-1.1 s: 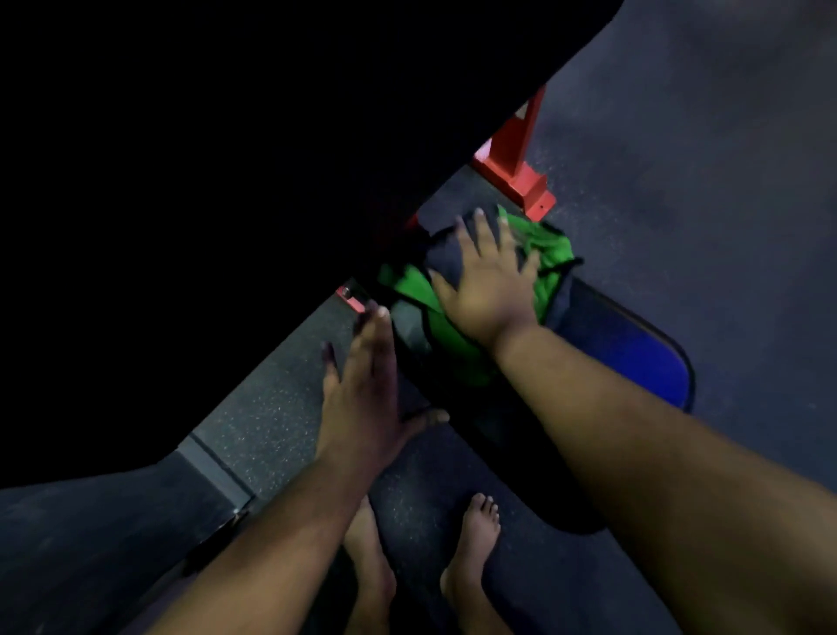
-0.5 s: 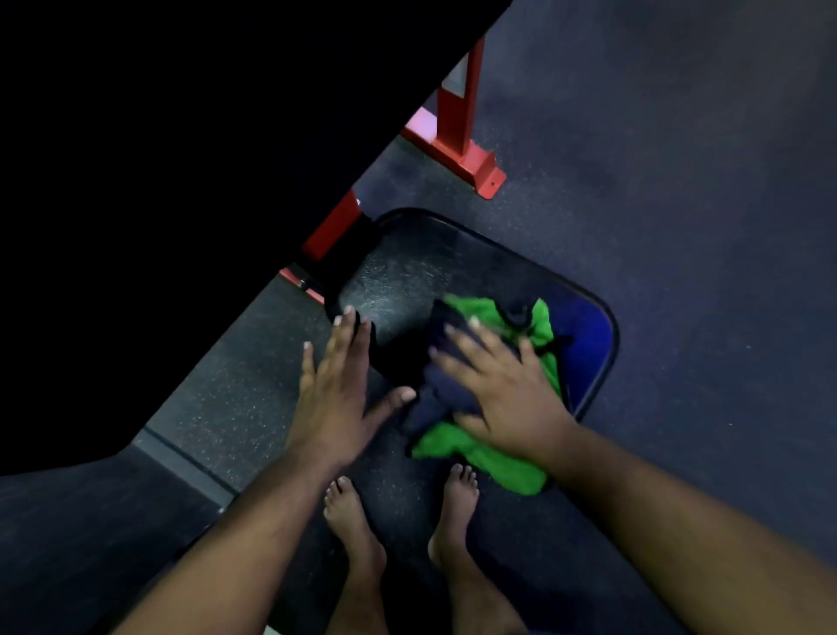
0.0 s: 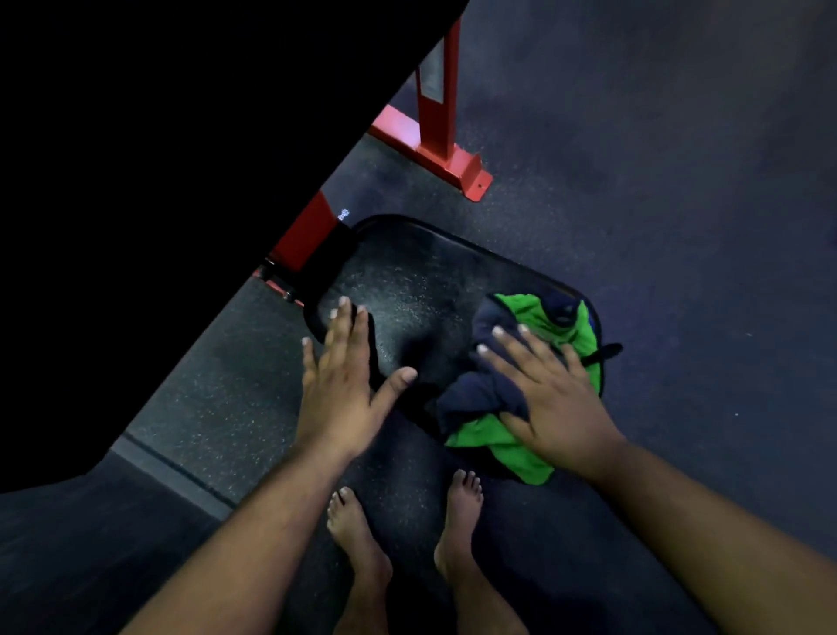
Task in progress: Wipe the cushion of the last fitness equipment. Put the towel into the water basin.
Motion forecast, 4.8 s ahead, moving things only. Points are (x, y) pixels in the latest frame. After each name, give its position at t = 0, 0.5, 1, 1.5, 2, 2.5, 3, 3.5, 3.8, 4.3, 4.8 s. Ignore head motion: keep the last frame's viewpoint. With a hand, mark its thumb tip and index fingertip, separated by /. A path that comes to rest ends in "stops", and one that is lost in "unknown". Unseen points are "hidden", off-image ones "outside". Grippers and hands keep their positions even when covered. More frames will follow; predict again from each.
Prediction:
green and gray towel: (519, 380) (467, 294) (477, 342) (401, 342) (533, 329) (604, 469) outside outside outside outside outside
left hand: (410, 366)/(359, 306) (418, 365)/(365, 304) (396, 378)/(346, 317) (362, 378)/(312, 324) (469, 403)/(432, 333) (580, 505)/(495, 398) outside unknown
right hand: (500, 416)/(484, 349) (439, 299)/(435, 245) (438, 351)/(436, 294) (369, 394)/(345, 333) (506, 341)/(513, 284) (592, 522)/(567, 458) outside outside outside outside outside

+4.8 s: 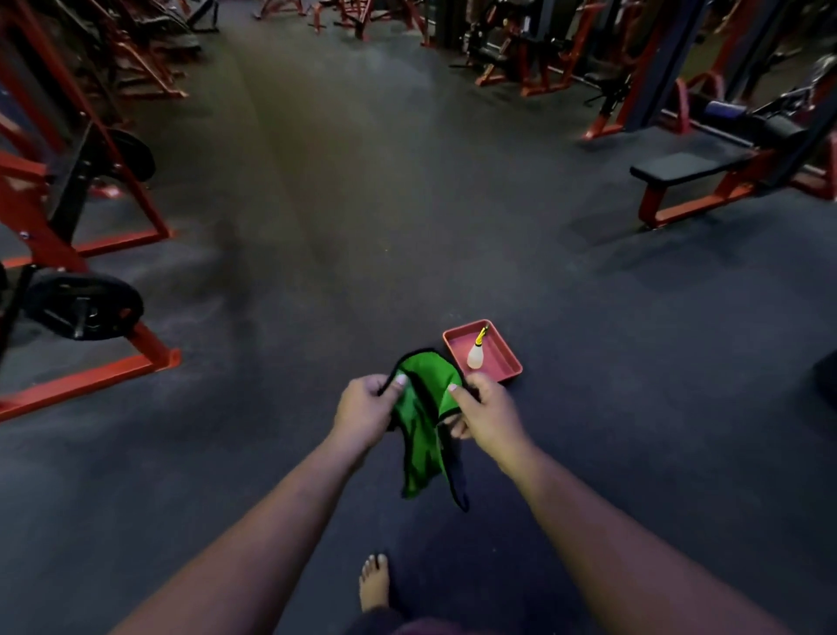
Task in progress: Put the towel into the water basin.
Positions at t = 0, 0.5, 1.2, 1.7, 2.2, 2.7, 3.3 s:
green and gray towel: (426, 412) (427, 294) (452, 218) (448, 125) (468, 159) (489, 189) (497, 246)
left hand: (404, 376)/(397, 406) (441, 306)/(441, 297) (437, 196)/(453, 188) (440, 129)/(447, 141) (482, 141)/(484, 148) (491, 179)/(491, 168) (483, 243)/(486, 247)
right hand: (452, 389)/(456, 398) (448, 286)/(434, 307) (484, 200)/(486, 201) (477, 84)/(473, 83) (496, 145)/(481, 159) (504, 194)/(514, 191) (496, 251)/(499, 250)

